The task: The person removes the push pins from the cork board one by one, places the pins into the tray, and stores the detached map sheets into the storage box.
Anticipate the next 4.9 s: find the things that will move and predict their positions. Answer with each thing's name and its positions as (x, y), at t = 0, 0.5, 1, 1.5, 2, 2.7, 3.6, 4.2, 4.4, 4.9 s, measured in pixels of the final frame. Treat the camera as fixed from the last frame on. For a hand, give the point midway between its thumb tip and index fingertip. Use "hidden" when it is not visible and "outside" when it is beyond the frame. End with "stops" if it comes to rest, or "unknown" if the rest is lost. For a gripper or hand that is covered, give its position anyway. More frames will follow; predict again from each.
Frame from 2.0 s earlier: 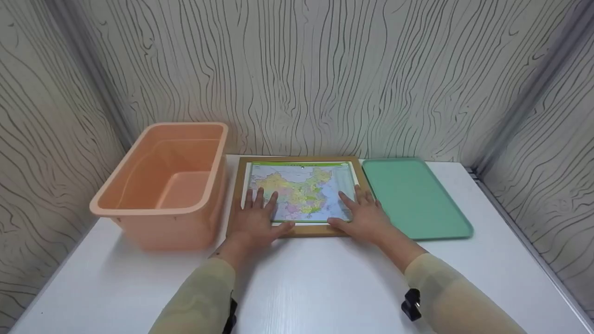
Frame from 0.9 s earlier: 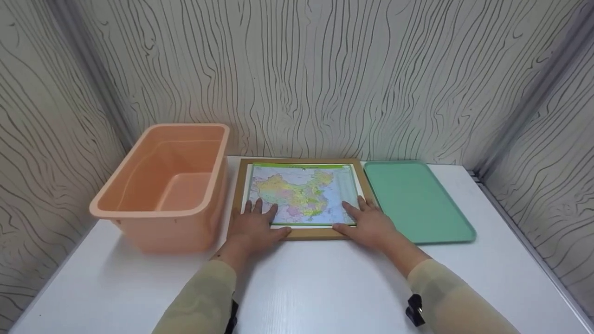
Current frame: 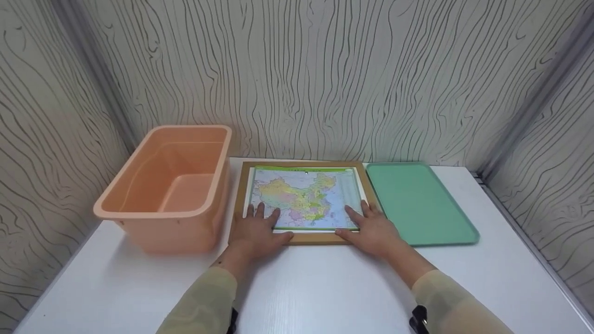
wood-framed cork board: (306, 202) (307, 204) (307, 208) (307, 212) (307, 214) (307, 218) (308, 227) stops
green-bordered map sheet: (306, 199) (306, 202) (306, 205) (306, 209) (306, 211) (306, 215) (308, 224) (309, 229) stops
small metal push pin: (307, 173) (307, 174) (306, 178) (307, 181) (307, 182) (307, 185) (308, 192) stops

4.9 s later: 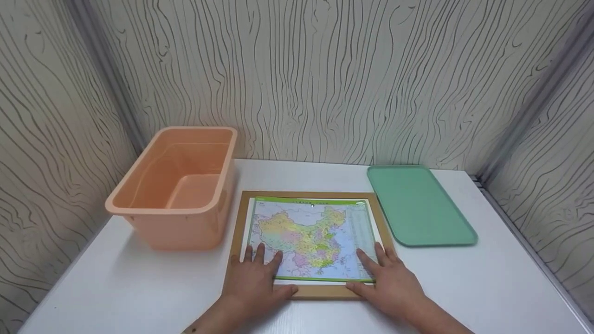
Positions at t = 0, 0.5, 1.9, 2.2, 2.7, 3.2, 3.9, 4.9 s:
left hand: (296, 277) (296, 277) (310, 229) (312, 230) unknown
right hand: (360, 274) (360, 273) (360, 274) (360, 274) (360, 274) (360, 273) (353, 244) (341, 198)

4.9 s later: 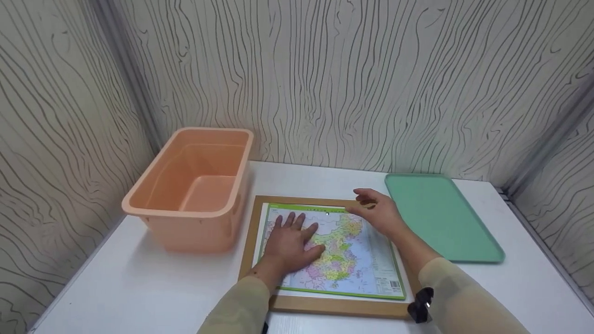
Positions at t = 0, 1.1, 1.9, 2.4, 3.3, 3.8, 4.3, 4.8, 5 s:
right hand: (357, 208) (343, 206) (336, 214) (334, 219) stops

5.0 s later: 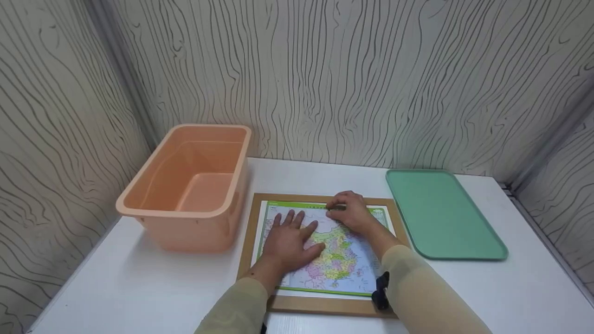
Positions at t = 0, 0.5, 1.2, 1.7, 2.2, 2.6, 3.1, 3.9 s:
small metal push pin: (327, 209) (327, 209) (328, 209) (329, 209) (329, 207) (333, 204) (345, 199) (369, 195)
right hand: (334, 218) (334, 219) (336, 221) (337, 220) (337, 217) (341, 214) (353, 209) (377, 205)

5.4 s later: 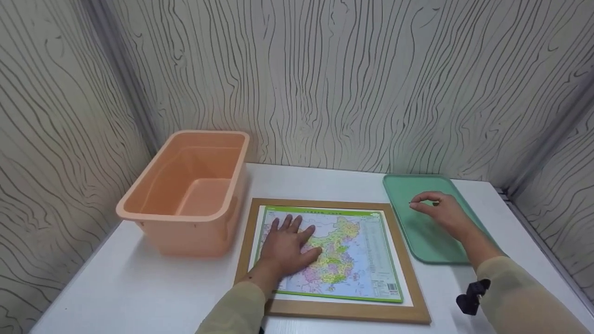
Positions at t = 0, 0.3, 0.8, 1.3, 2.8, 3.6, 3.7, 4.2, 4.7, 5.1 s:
small metal push pin: (410, 203) (414, 207) (419, 211) (421, 214) (421, 223) stops
right hand: (417, 212) (422, 215) (426, 219) (428, 222) (423, 216) (399, 212) (397, 212) (388, 215) (387, 214) (385, 210)

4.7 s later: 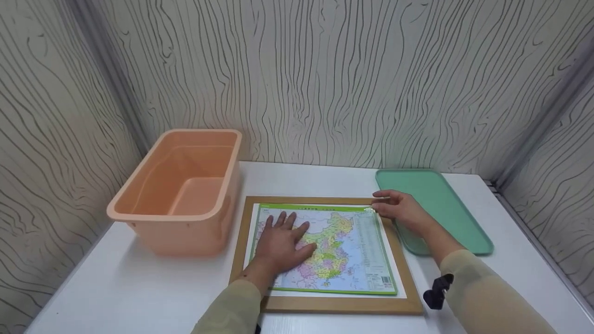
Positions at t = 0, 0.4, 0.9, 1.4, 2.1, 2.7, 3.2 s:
right hand: (380, 209) (378, 205) (378, 209) (378, 218) (379, 228) stops

